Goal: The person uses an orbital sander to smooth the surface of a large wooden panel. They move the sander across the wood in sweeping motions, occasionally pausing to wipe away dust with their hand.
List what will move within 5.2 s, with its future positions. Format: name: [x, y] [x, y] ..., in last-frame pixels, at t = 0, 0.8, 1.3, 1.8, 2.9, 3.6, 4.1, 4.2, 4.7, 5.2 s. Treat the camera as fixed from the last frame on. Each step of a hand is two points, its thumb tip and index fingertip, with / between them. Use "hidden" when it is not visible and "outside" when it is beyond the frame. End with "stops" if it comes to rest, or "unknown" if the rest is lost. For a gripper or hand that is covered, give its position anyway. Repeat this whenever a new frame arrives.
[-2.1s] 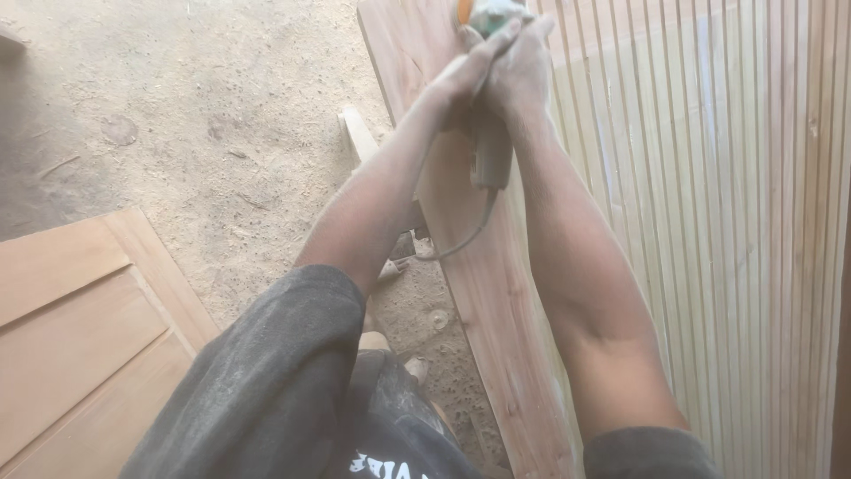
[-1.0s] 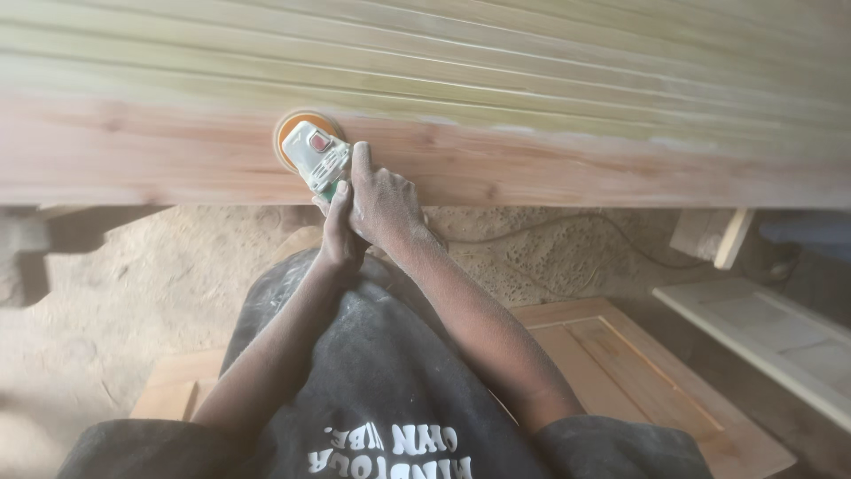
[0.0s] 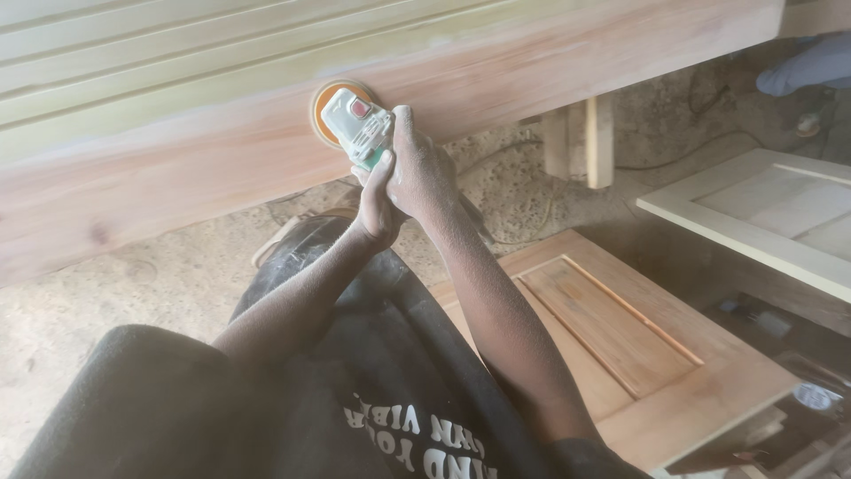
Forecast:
green and grey corded sander with orange disc: [372, 154] [440, 174] [582, 125] [432, 166] [619, 104] [356, 214] [480, 156] [490, 145] [523, 131] [347, 179]
left hand: [385, 155]/[402, 139] [457, 177]/[456, 147] [607, 134]/[586, 137] [457, 165]/[453, 132] [571, 308]/[543, 314] [377, 203]/[372, 171] [496, 150]/[487, 134] [510, 145]/[505, 135] [530, 121]/[506, 132] [354, 176]/[386, 184]
right hand: [376, 159]/[394, 117] [424, 179]/[461, 135] [576, 113]/[602, 99] [455, 148]/[455, 131] [585, 93]/[641, 64] [344, 205]/[372, 145] [440, 149]/[478, 113] [448, 147]/[489, 106] [497, 116]/[536, 100] [307, 191]/[331, 137]

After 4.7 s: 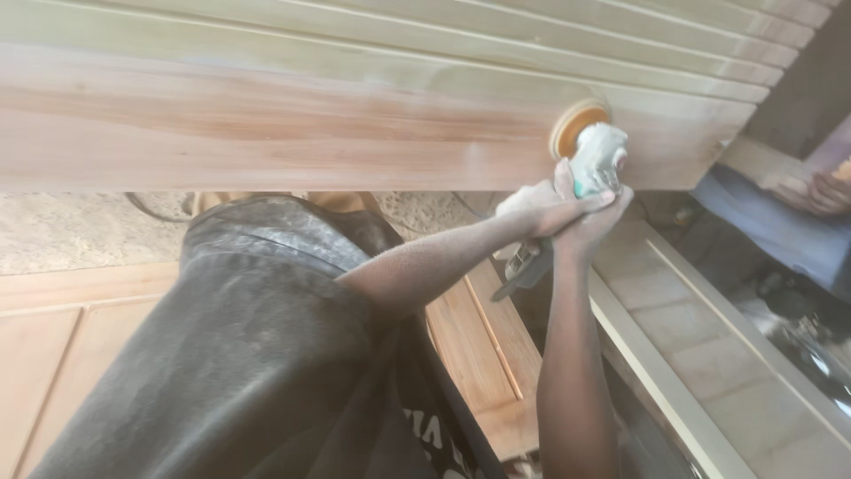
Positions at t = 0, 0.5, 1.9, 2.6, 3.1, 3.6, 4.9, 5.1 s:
green and grey corded sander with orange disc: [580, 194] [416, 159] [506, 188] [208, 200] [287, 214] [428, 252] [302, 237] [331, 247]
left hand: [609, 197]/[558, 184] [430, 162]/[435, 176] [515, 200]/[494, 207] [197, 215]/[258, 182] [296, 229]/[331, 185] [437, 269]/[453, 248] [303, 263]/[336, 223] [334, 270]/[366, 231]
right hand: [561, 167]/[599, 172] [376, 152]/[433, 112] [483, 167]/[527, 173] [163, 216]/[241, 154] [249, 201]/[312, 162] [387, 234]/[447, 217] [262, 232]/[337, 207] [289, 235]/[362, 218]

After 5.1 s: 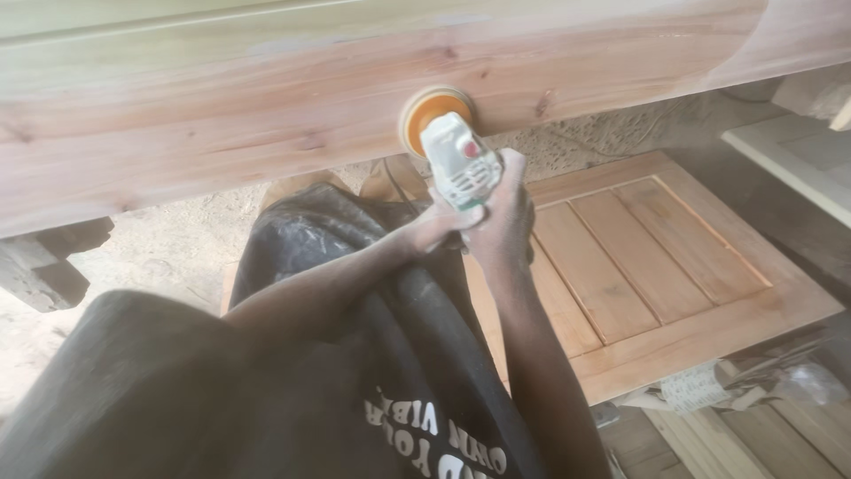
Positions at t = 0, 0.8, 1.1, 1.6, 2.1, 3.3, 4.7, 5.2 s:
green and grey corded sander with orange disc: [469, 198] [542, 118] [430, 147] [300, 174] [476, 184] [110, 254] [479, 127] [152, 211]
left hand: [480, 218]/[494, 174] [539, 119]/[526, 113] [434, 148]/[447, 151] [327, 180]/[361, 165] [493, 204]/[500, 177] [103, 275]/[178, 233] [484, 142]/[484, 163] [146, 222]/[190, 166]
right hand: [431, 197]/[492, 160] [552, 97]/[569, 86] [401, 143]/[444, 120] [284, 182]/[324, 118] [432, 184]/[486, 142] [90, 285]/[94, 222] [448, 112]/[496, 101] [172, 195]/[170, 143]

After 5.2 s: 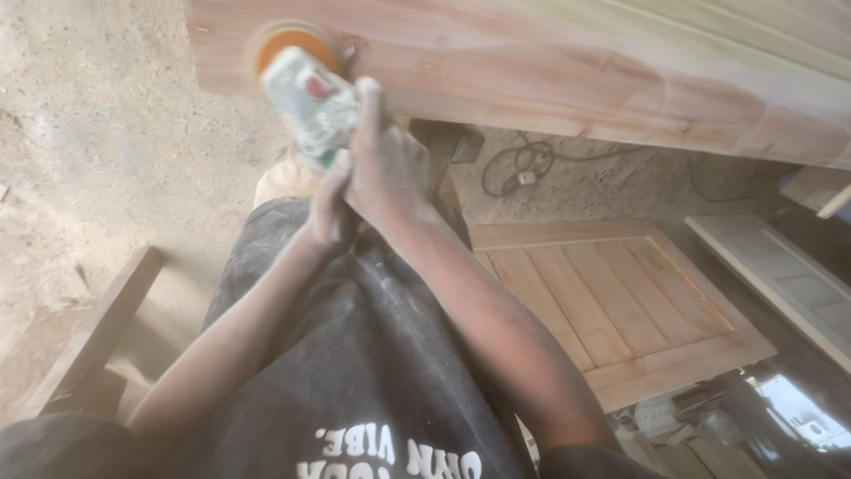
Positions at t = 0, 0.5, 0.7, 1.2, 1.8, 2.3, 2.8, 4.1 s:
green and grey corded sander with orange disc: [331, 150] [452, 161] [532, 186] [618, 196] [306, 137] [458, 122] [662, 80] outside
left hand: [356, 159]/[378, 117] [475, 181]/[485, 135] [546, 209]/[548, 171] [638, 217]/[610, 202] [320, 133]/[351, 93] [453, 284]/[444, 261] [504, 45]/outside outside
right hand: [338, 141]/[366, 90] [426, 155]/[483, 117] [490, 183]/[561, 160] [600, 171]/[647, 176] [316, 116]/[336, 66] [417, 125]/[483, 81] [629, 66]/[692, 53] outside

